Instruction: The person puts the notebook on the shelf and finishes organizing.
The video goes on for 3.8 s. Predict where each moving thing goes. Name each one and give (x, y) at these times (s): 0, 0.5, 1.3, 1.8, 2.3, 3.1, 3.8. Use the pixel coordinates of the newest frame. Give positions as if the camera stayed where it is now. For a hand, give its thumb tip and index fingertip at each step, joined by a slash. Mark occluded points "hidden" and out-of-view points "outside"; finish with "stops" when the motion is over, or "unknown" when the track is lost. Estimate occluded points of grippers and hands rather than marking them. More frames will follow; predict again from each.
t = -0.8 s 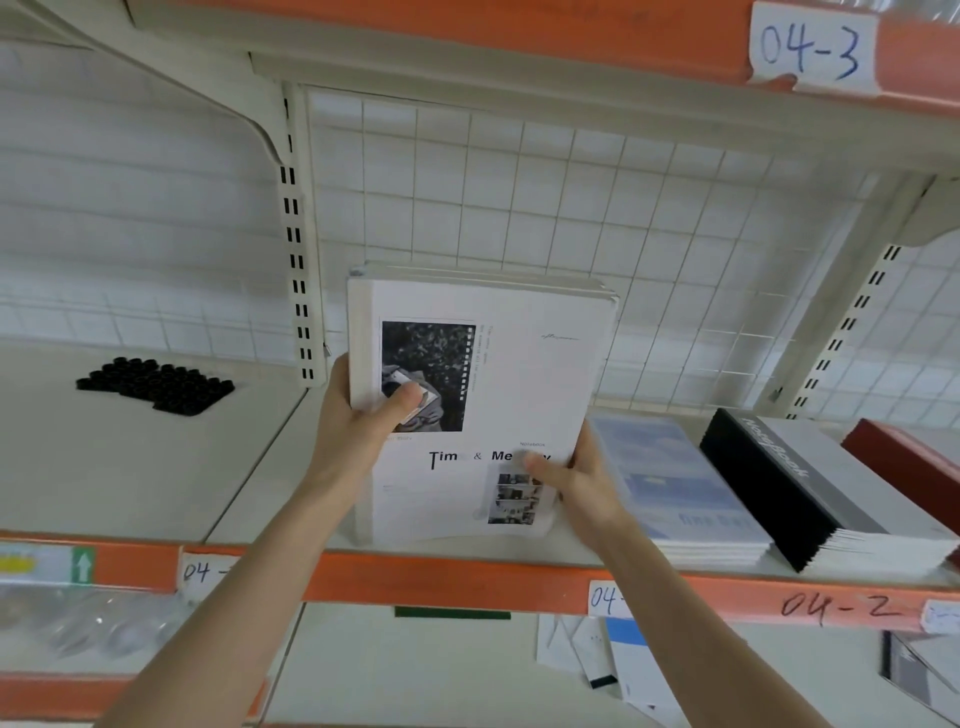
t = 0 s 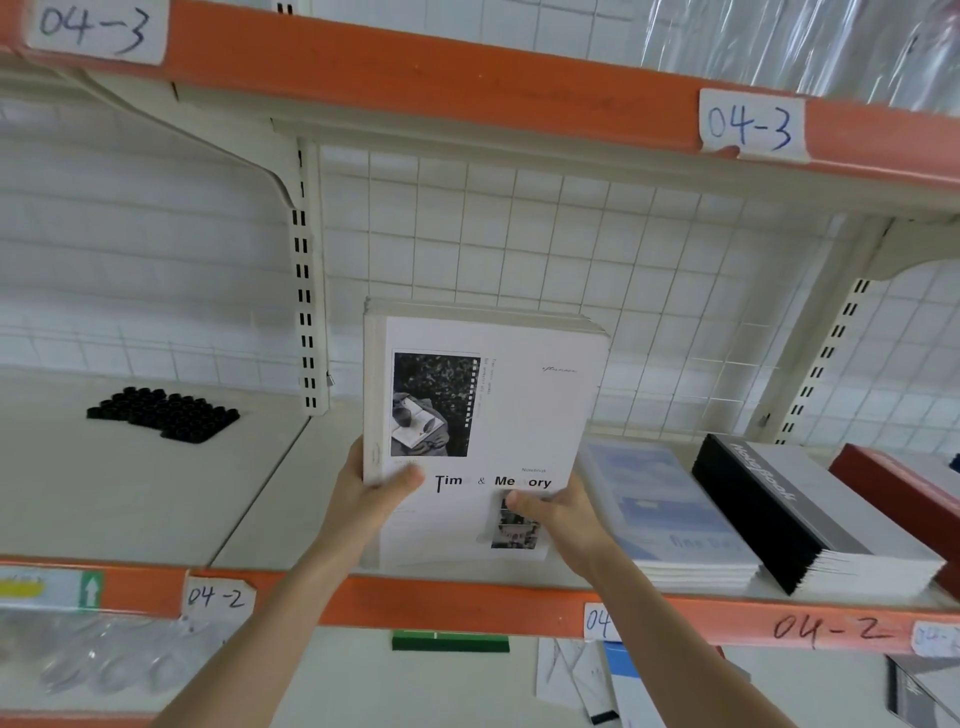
stack of white Time & Memory notebooks: (478, 443) (472, 441) (475, 413) (463, 476) (463, 493) stops
left hand: (422, 471)/(406, 445) (428, 429)/(416, 408) (427, 386)/(415, 395) (416, 444)/(400, 462) (414, 479)/(407, 485) (412, 476)/(403, 484) (412, 482)/(390, 481)
right hand: (502, 502)/(506, 469) (495, 506)/(503, 472) (505, 467)/(513, 440) (501, 474)/(502, 479) (494, 489)/(502, 498) (486, 485)/(505, 496) (491, 488)/(515, 504)

